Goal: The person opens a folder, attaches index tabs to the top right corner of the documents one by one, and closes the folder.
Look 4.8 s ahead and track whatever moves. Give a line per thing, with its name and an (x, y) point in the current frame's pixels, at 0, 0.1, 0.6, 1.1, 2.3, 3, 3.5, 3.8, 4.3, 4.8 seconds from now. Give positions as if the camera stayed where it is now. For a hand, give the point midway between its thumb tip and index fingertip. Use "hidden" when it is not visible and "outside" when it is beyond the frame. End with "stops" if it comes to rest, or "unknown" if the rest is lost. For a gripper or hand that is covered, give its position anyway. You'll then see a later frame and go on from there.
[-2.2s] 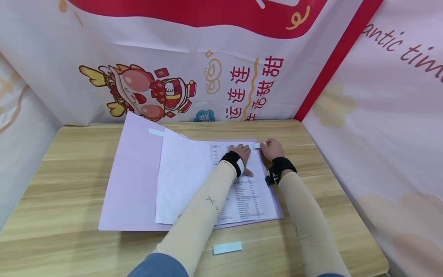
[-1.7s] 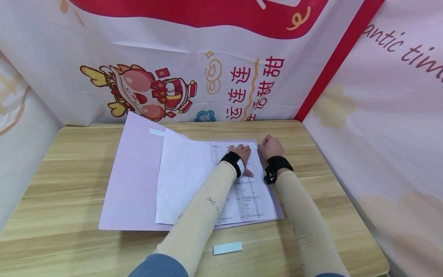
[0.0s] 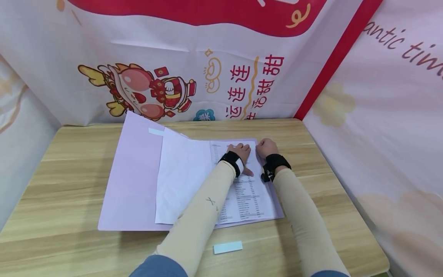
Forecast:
printed document sheet: (242, 186) (242, 186) (242, 186) (242, 186) (242, 186) (242, 186) (242, 186) (242, 186) (231, 179) (229, 179)
left hand: (249, 161) (249, 161) (248, 161) (248, 163) (247, 193) (244, 200) (244, 198) unknown
right hand: (255, 148) (254, 148) (254, 147) (255, 146) (264, 165) (277, 187) (272, 194) (269, 193) (266, 192) (263, 187)

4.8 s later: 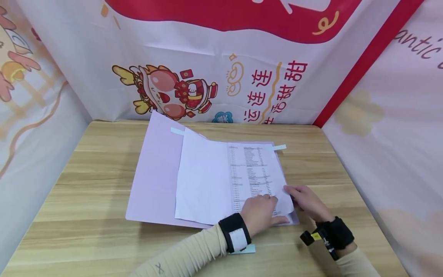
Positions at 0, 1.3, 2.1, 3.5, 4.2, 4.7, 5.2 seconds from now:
printed document sheet: (257, 178) (250, 167) (205, 182) (202, 187) (203, 180) stops
left hand: (277, 212) (238, 191) (196, 203) (192, 214) (194, 203) (202, 202) (210, 213)
right hand: (279, 191) (271, 177) (203, 170) (197, 180) (203, 173) (222, 183) (244, 218)

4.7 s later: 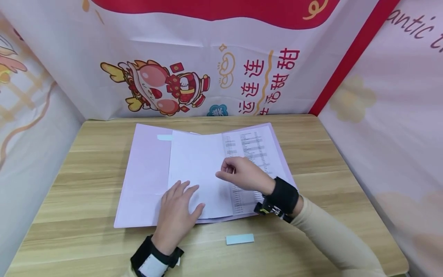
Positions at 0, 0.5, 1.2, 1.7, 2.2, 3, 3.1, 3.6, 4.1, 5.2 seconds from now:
pad of light blue index tabs: (240, 239) (240, 239) (239, 241) (242, 241) (247, 217) (235, 193) stops
left hand: (198, 196) (206, 207) (202, 210) (203, 210) (210, 203) (219, 191) (219, 191) (220, 190) stops
right hand: (217, 176) (241, 210) (248, 240) (251, 240) (258, 220) (242, 195) (240, 195) (233, 191) (234, 190) (238, 192)

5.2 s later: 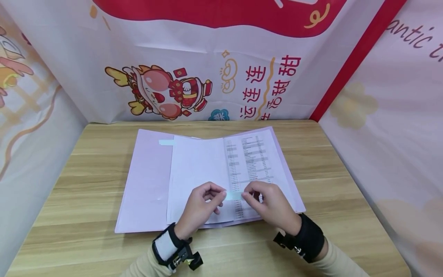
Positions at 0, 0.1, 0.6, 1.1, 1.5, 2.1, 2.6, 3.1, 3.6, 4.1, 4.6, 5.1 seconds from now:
light blue index tab: hidden hidden (234, 197) (232, 201) (233, 204) (237, 202) (242, 201) (246, 198) (252, 192) (252, 193) (251, 194) (262, 183)
pad of light blue index tabs: (234, 196) (234, 197) (232, 204) (227, 206) (227, 207) (230, 209) (231, 208) (229, 209) (234, 222) (241, 240) (241, 247) (244, 247)
left hand: (223, 192) (223, 192) (225, 196) (231, 209) (229, 210) (229, 214) (229, 214) (230, 216) (237, 227) (241, 243) (235, 250) (240, 240)
right hand: (239, 197) (239, 197) (235, 198) (236, 200) (240, 203) (244, 202) (250, 199) (255, 196) (259, 190) (258, 192) (258, 194) (268, 182)

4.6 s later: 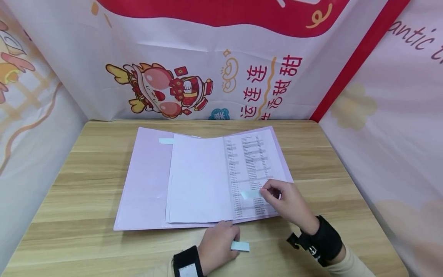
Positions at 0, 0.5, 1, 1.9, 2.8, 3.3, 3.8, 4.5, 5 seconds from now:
light blue index tab: (251, 194) (261, 183) (274, 159) (273, 139) (271, 148) (270, 149) stops
left hand: (234, 249) (239, 240) (244, 173) (262, 159) (262, 163) stops
right hand: (258, 193) (268, 182) (279, 158) (279, 139) (274, 148) (274, 149) (274, 149) (267, 149) (269, 149)

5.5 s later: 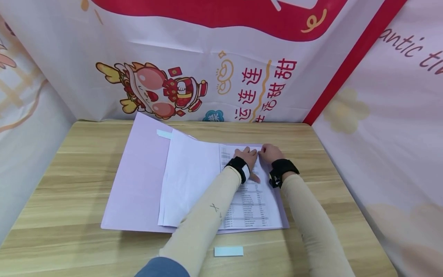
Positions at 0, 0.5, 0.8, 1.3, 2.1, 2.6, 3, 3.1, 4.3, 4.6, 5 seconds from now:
left hand: (256, 167) (255, 169) (254, 169) (254, 170) (254, 170) (250, 194) (249, 207) (248, 208) (246, 207) (250, 210) (259, 216)
right hand: (259, 154) (262, 153) (260, 152) (262, 152) (269, 150) (272, 163) (274, 189) (276, 192) (272, 206) (272, 204) (267, 193)

